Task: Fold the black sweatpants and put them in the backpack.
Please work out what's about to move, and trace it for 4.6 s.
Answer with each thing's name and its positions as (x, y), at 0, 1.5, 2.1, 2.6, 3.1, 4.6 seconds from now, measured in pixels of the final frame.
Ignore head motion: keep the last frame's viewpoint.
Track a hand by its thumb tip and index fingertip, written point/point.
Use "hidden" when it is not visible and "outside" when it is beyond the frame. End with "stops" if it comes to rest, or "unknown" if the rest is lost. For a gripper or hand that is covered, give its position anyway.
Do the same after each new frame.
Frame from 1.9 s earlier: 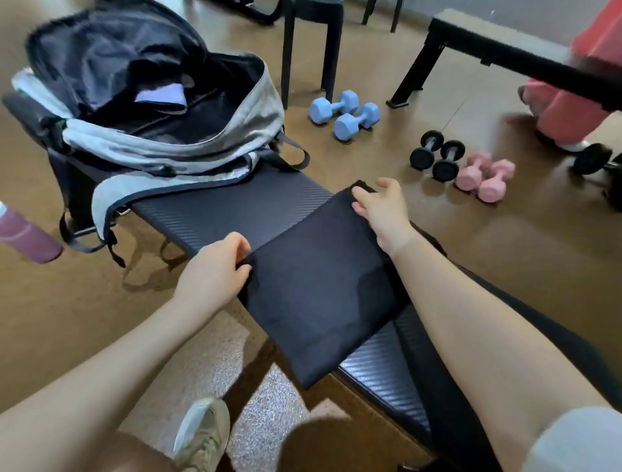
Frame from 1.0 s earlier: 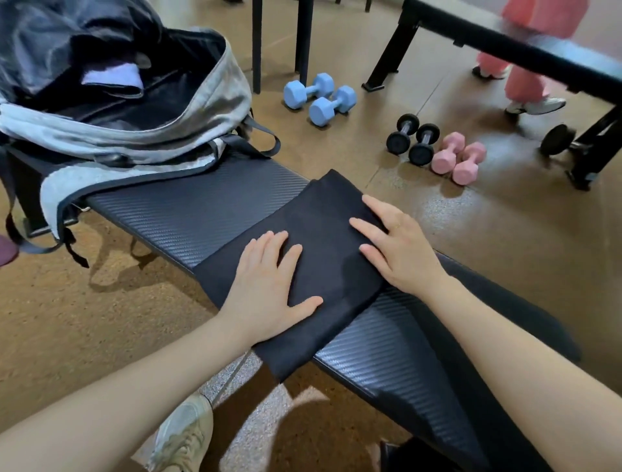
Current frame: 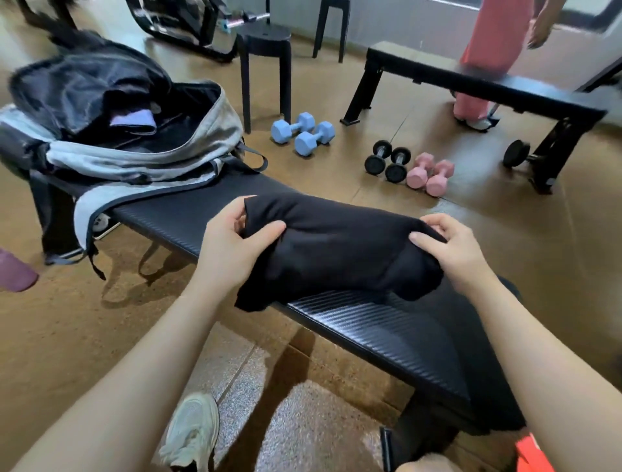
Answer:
black sweatpants: (340, 248) (314, 268) (310, 265) (288, 256) (125, 59) (169, 119)
left hand: (282, 224)/(275, 207) (288, 267)/(293, 239) (299, 214)/(287, 205) (275, 228)/(272, 227) (117, 54)/(98, 32) (159, 120)/(169, 123)
right hand: (410, 235)/(413, 229) (322, 232)/(325, 224) (263, 277)/(280, 229) (284, 237)/(305, 199) (145, 56)/(142, 41) (174, 88)/(178, 95)

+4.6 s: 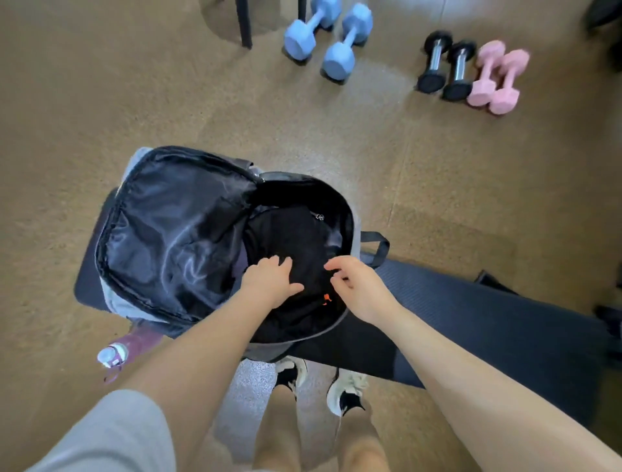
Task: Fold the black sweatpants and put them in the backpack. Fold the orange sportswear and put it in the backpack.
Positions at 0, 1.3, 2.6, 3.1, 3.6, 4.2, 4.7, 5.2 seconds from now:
orange and teal sports shirt: (609, 416) (609, 416) (572, 376) outside outside outside outside outside
left hand: (302, 280)/(289, 251) outside (560, 379)/(554, 377) outside outside outside outside outside
right hand: (333, 274)/(324, 261) outside (556, 404)/(556, 403) outside outside outside outside outside

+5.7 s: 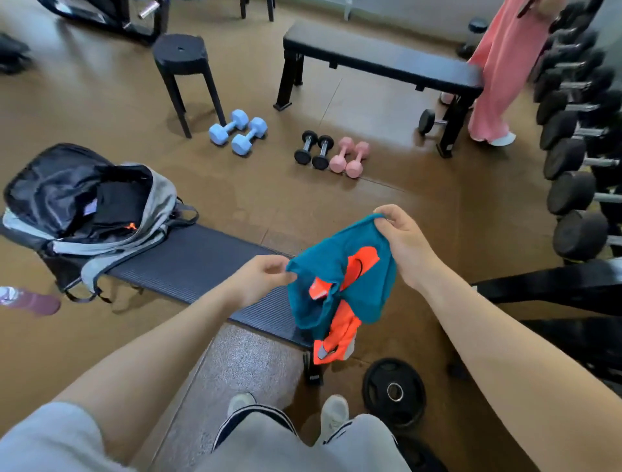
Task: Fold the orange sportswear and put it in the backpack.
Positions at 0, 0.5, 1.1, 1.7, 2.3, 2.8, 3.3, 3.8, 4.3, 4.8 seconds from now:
orange and teal sports shirt: (342, 287) (329, 306) (331, 291) (382, 307) (418, 324) (277, 283) (225, 265) (218, 263) (240, 274) (237, 269)
left hand: (296, 276)/(296, 281) (335, 238)/(341, 240) (297, 284)/(293, 281) (367, 326)/(360, 290) (374, 285)/(380, 272) (227, 268)/(228, 278) (166, 254)/(167, 260) (173, 256)/(175, 255) (238, 257)/(225, 241) (233, 241)/(218, 226)
right hand: (374, 220)/(371, 219) (351, 257)/(348, 250) (343, 243)/(336, 239) (420, 255)/(411, 270) (433, 251)/(432, 245) (273, 232)/(273, 230) (206, 222)/(209, 222) (218, 228)/(216, 227) (253, 241)/(253, 242) (259, 223)/(257, 225)

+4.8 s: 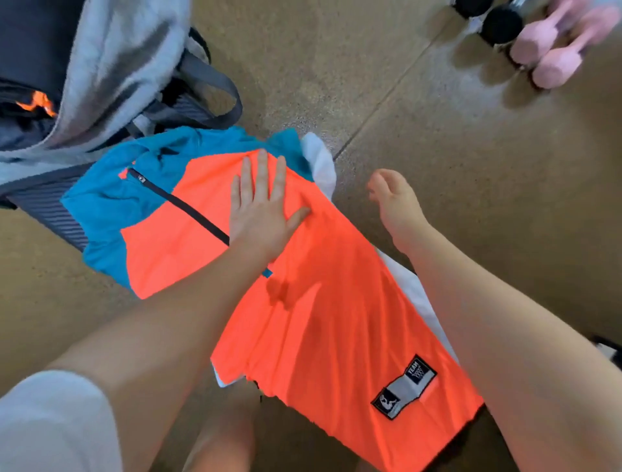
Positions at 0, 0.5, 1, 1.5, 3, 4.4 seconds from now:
orange and teal sports shirt: (296, 282) (299, 290) (348, 321) (359, 339) (300, 317) (310, 330)
left hand: (305, 207)/(279, 156) (397, 385)/(391, 340) (475, 378)/(470, 332) (429, 421)/(427, 372) (172, 323)/(176, 307) (194, 316)/(190, 307)
right hand: (372, 177)/(364, 180) (474, 355)/(481, 340) (548, 310)/(545, 302) (468, 417)/(468, 423) (213, 343)/(202, 298) (240, 327)/(234, 316)

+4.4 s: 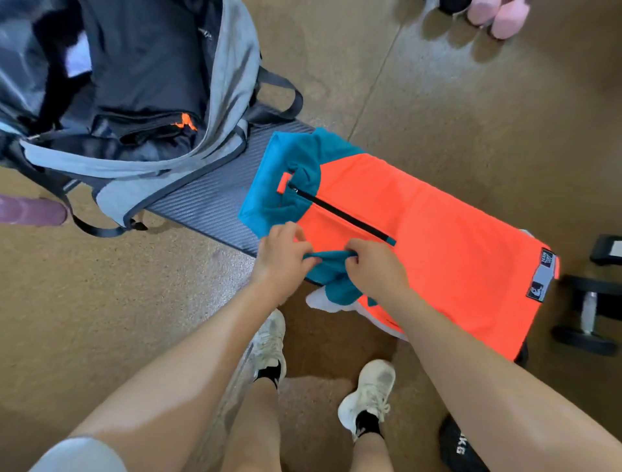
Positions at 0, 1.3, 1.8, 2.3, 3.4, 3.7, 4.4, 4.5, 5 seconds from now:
orange and teal sports shirt: (408, 238) (394, 243) (386, 240) (378, 234) (368, 227) (368, 232) (401, 252) (401, 252) (387, 265)
left hand: (317, 255)/(308, 253) (335, 284)/(331, 232) (343, 299)/(343, 236) (413, 300)/(395, 291) (476, 326)/(471, 320) (480, 320)/(472, 310) (462, 251)/(456, 237) (434, 220)/(429, 209) (339, 127)/(335, 128)
right hand: (353, 253)/(343, 251) (382, 293)/(379, 297) (412, 302)/(409, 303) (395, 330)/(418, 326) (501, 345)/(498, 343) (544, 365)/(533, 362) (526, 266)/(511, 260) (505, 236)/(492, 232) (384, 132)/(373, 134)

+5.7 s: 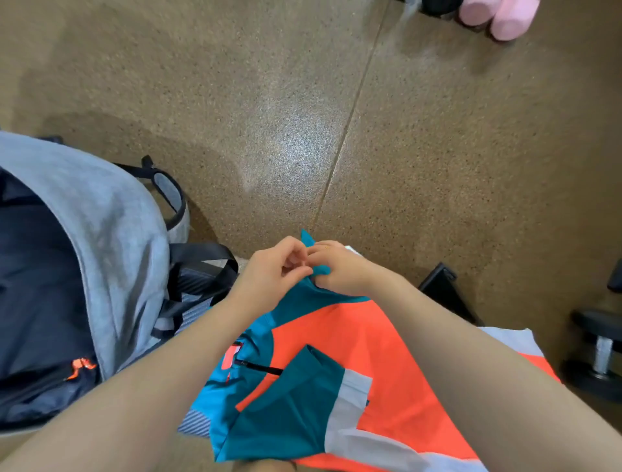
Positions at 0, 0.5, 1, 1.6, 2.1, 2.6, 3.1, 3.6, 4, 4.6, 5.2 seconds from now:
orange and teal sports shirt: (379, 384) (375, 382) (379, 360) (371, 366) (364, 370) (361, 375) (340, 365) (331, 366) (333, 368) (339, 366) (355, 361)
left hand: (308, 270)/(304, 263) (300, 311)/(293, 316) (312, 349)/(308, 349) (306, 338)/(291, 325) (378, 371)/(372, 357) (372, 367)/(379, 369) (419, 411)/(415, 403) (449, 394)/(450, 397) (451, 396)/(452, 383) (444, 359)/(442, 344) (375, 346)/(351, 304)
right hand: (314, 281)/(299, 278) (419, 307)/(417, 313) (309, 402)/(309, 384) (396, 361)/(402, 384) (425, 354)/(404, 326) (478, 370)/(468, 367) (493, 417)/(478, 408) (543, 402)/(538, 401) (545, 428)/(543, 416) (545, 384)/(540, 364) (393, 405)/(383, 359)

